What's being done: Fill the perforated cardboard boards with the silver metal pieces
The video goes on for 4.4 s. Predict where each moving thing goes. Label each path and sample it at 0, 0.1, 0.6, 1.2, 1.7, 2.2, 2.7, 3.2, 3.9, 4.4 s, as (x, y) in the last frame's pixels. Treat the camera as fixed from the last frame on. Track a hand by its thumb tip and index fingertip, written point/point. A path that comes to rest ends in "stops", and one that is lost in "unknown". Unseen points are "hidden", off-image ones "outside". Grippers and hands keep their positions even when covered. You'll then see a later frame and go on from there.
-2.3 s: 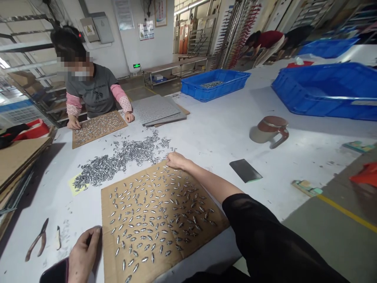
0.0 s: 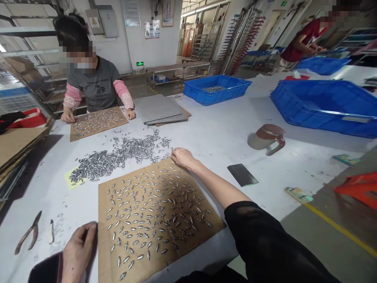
right hand: (172, 157)/(173, 161) (174, 160)/(175, 163) (176, 163)/(176, 166) (167, 166)/(168, 170) (158, 166)/(160, 167) (158, 166)/(159, 168) (148, 173)/(149, 175) (144, 174)/(146, 176) (167, 154)/(165, 154) (180, 166)/(178, 167)

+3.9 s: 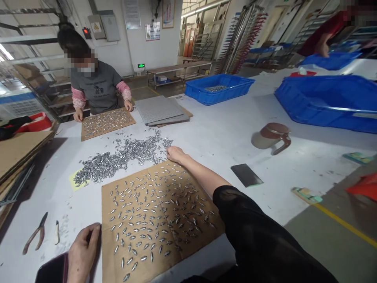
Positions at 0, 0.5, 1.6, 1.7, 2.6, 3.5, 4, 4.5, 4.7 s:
handful of small silver metal pieces: hidden hidden hidden hidden hidden (145, 151) (130, 152) (121, 205) (111, 220)
right hand: (169, 155)/(168, 155) (182, 166)/(180, 168) (174, 158)/(175, 159) (166, 156)/(168, 153) (163, 153)/(163, 151) (144, 155)/(143, 153) (130, 157)/(127, 156) (117, 200)/(114, 204) (125, 191)/(121, 196)

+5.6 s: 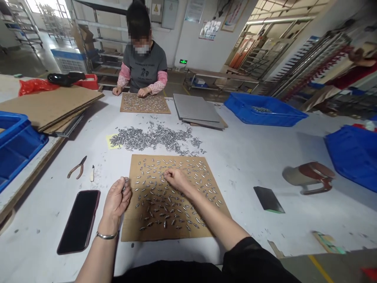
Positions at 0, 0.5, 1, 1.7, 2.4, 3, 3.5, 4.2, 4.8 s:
handful of small silver metal pieces: (125, 183) (142, 196) (148, 197) (158, 201) (185, 218) (184, 208) (178, 203) stops
left hand: (127, 178)/(127, 180) (152, 195)/(149, 195) (152, 190)/(152, 188) (156, 188)/(163, 190) (191, 211)/(189, 205) (190, 202)/(186, 199) (184, 197)/(177, 194) (182, 196)/(177, 191) (186, 194)/(179, 194)
right hand: (166, 176)/(165, 178) (156, 194)/(153, 195) (187, 178)/(184, 181) (166, 195)/(162, 195) (197, 203)/(195, 205) (205, 174)/(204, 177) (188, 169)/(187, 172) (191, 173)/(190, 177) (185, 196)/(184, 196)

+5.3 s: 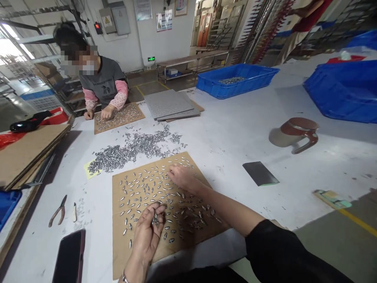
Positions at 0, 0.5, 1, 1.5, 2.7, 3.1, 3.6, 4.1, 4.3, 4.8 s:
handful of small silver metal pieces: (156, 219) (156, 225) (154, 222) (160, 221) (165, 220) (163, 221) (164, 216) (167, 224) (165, 223) (163, 220)
left hand: (156, 208)/(156, 205) (158, 211)/(158, 213) (156, 210)/(157, 205) (162, 210)/(160, 208) (167, 211)/(165, 209) (166, 211)/(164, 210) (167, 212)/(165, 205) (170, 217)/(167, 214) (170, 215)/(166, 211) (166, 209)/(164, 209)
right hand: (170, 171)/(171, 176) (166, 170)/(168, 174) (167, 178)/(168, 182) (163, 209)/(162, 210) (186, 166)/(184, 166) (184, 165)/(183, 168) (182, 182)/(182, 188) (188, 162)/(187, 164) (186, 162)/(185, 166) (177, 178)/(177, 180)

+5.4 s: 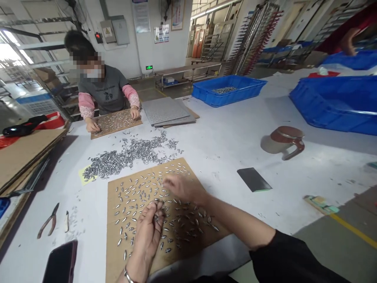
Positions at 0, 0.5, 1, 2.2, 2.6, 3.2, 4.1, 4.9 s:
left hand: (159, 205)/(156, 203) (156, 209)/(155, 207) (158, 202)/(162, 201) (162, 211)/(161, 207) (163, 211)/(162, 208) (158, 203)/(162, 202) (163, 209)/(166, 210) (159, 213)/(157, 211)
right hand: (166, 182)/(164, 186) (166, 168)/(166, 171) (162, 213)/(164, 216) (177, 159)/(176, 161) (175, 163)/(176, 165) unknown

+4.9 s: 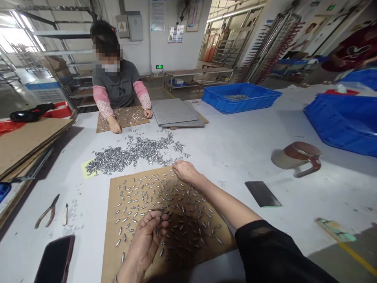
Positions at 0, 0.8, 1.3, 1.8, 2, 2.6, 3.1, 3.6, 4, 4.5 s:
handful of small silver metal pieces: (159, 228) (154, 224) (155, 229) (148, 235) (144, 232) (140, 229) (138, 229) (139, 224) (141, 227) (137, 231)
left hand: (162, 218)/(160, 215) (150, 209)/(156, 208) (156, 217)/(157, 214) (149, 216)/(150, 225) (147, 213)/(147, 219) (143, 216)/(143, 216) (141, 213)/(137, 212) (131, 208)/(140, 204) (137, 212)/(145, 206) (143, 218)/(139, 210)
right hand: (176, 168)/(176, 172) (159, 192)/(162, 197) (158, 199)/(158, 203) unknown

